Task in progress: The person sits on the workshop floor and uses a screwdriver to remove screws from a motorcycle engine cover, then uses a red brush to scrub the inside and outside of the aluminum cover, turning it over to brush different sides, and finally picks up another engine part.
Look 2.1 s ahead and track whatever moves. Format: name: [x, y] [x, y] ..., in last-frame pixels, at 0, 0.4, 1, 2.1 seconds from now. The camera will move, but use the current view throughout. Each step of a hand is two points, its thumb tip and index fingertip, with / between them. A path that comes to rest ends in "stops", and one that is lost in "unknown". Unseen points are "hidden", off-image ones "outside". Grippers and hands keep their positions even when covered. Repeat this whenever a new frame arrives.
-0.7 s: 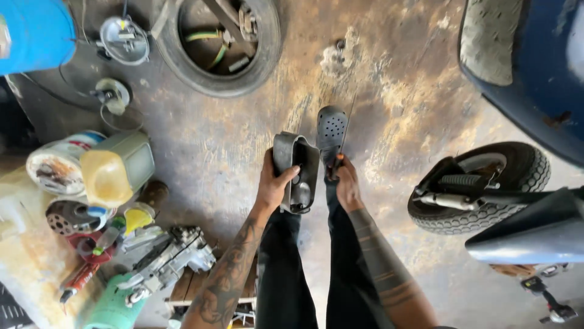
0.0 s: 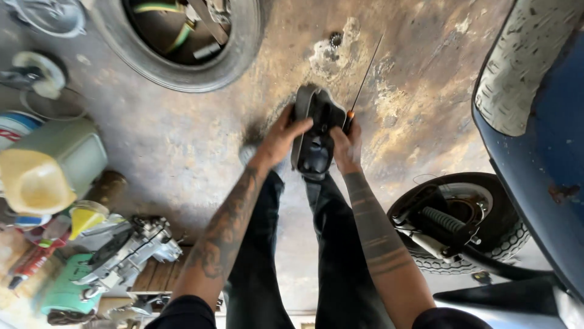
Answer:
black engine cover: [317, 133] [320, 103] [308, 94] [312, 74]
long screwdriver with orange and black handle: [360, 90] [361, 73] [345, 61] [341, 39]
grimy aluminum engine part: [220, 11] hidden hidden [225, 41]
left hand: [317, 116]/[297, 102] [237, 40]/[209, 30] [223, 22]/[214, 20] [208, 61]/[209, 58]
right hand: [332, 131]/[341, 116] [337, 110]/[338, 98] [322, 99]/[328, 90] [327, 78]/[329, 65]

